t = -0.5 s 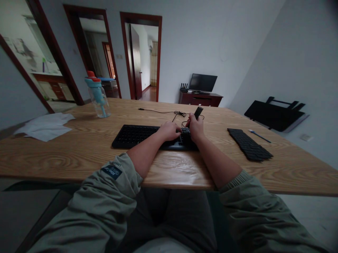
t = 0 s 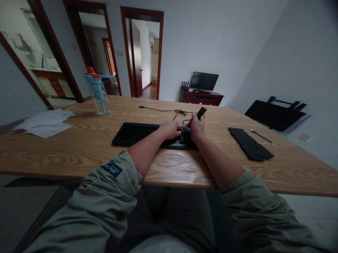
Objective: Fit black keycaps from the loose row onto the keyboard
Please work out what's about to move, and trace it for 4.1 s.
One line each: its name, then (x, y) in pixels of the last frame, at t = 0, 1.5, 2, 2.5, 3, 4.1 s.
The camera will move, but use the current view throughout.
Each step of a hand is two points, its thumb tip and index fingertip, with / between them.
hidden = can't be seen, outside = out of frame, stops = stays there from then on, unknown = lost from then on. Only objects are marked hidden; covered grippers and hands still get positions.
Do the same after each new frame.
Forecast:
black stick-shaped keycap puller: (200, 115) (191, 113) (188, 112) (200, 113) (188, 116) (294, 151)
left hand: (181, 132)/(182, 132) (180, 134)/(179, 133) (180, 134)/(179, 132) (180, 134)/(183, 132) (169, 126)/(170, 125) (143, 122)/(144, 120)
right hand: (193, 112)/(192, 119) (186, 113)/(183, 120) (183, 112)/(179, 119) (192, 110)/(192, 117) (185, 121)/(183, 118) (278, 154)/(283, 155)

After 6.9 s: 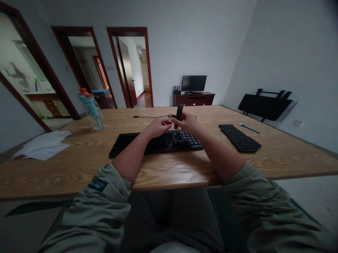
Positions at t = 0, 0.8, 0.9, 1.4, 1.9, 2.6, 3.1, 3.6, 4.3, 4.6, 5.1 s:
black stick-shaped keycap puller: (179, 114) (186, 118) (187, 118) (188, 119) (186, 118) (185, 117) (183, 118) stops
left hand: (170, 127)/(172, 126) (172, 137)/(174, 135) (172, 137)/(174, 135) (172, 137)/(174, 135) (172, 136)/(174, 135) (173, 136)/(174, 136) (173, 135)/(174, 135) (173, 134)/(174, 133) (174, 136)/(175, 136) stops
right hand: (173, 121)/(176, 122) (178, 121)/(181, 124) (178, 121)/(181, 124) (179, 121)/(182, 125) (178, 121)/(181, 125) (177, 122)/(180, 125) (176, 123)/(179, 126) stops

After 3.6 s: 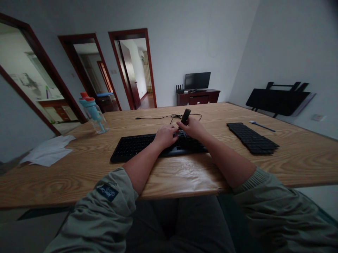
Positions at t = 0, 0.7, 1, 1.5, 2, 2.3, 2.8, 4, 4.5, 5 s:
left hand: (177, 135)/(178, 134) (177, 137)/(178, 137) (175, 137)/(176, 137) (176, 137)/(177, 137) (176, 136)/(177, 135) (176, 136)/(177, 135) (177, 136)/(177, 137) (173, 136)/(176, 135) (171, 135)/(173, 133) (169, 135)/(170, 134)

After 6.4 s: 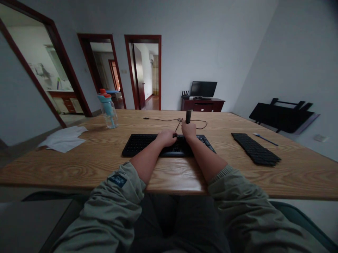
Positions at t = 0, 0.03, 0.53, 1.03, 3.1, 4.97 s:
black stick-shaped keycap puller: (188, 118) (191, 118) (211, 116) (237, 125) (213, 137) hidden
right hand: (184, 121)/(184, 124) (184, 121)/(184, 124) (200, 117)/(202, 120) (222, 127)/(224, 131) (213, 143)/(217, 139) unknown

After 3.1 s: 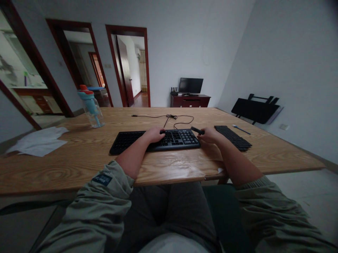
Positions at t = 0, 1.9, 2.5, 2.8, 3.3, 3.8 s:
black stick-shaped keycap puller: (198, 131) hidden (257, 143) (256, 143) stops

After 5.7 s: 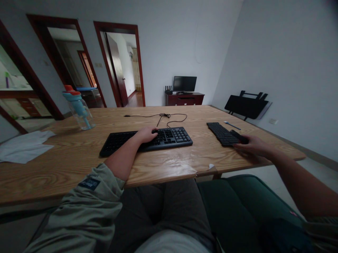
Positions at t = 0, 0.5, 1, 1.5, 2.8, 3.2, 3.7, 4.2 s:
black stick-shaped keycap puller: hidden (240, 137) (208, 119) (190, 114) (186, 120) (177, 118) stops
black wired keyboard: (148, 140) (148, 140) (148, 140) (148, 140) (141, 139) stops
left hand: (157, 134)/(158, 131) (157, 134)/(158, 131) (157, 135)/(158, 131) (121, 130)/(121, 127) (113, 135)/(113, 133) (132, 131)/(133, 129) (168, 138)/(167, 138) (166, 138)/(167, 137)

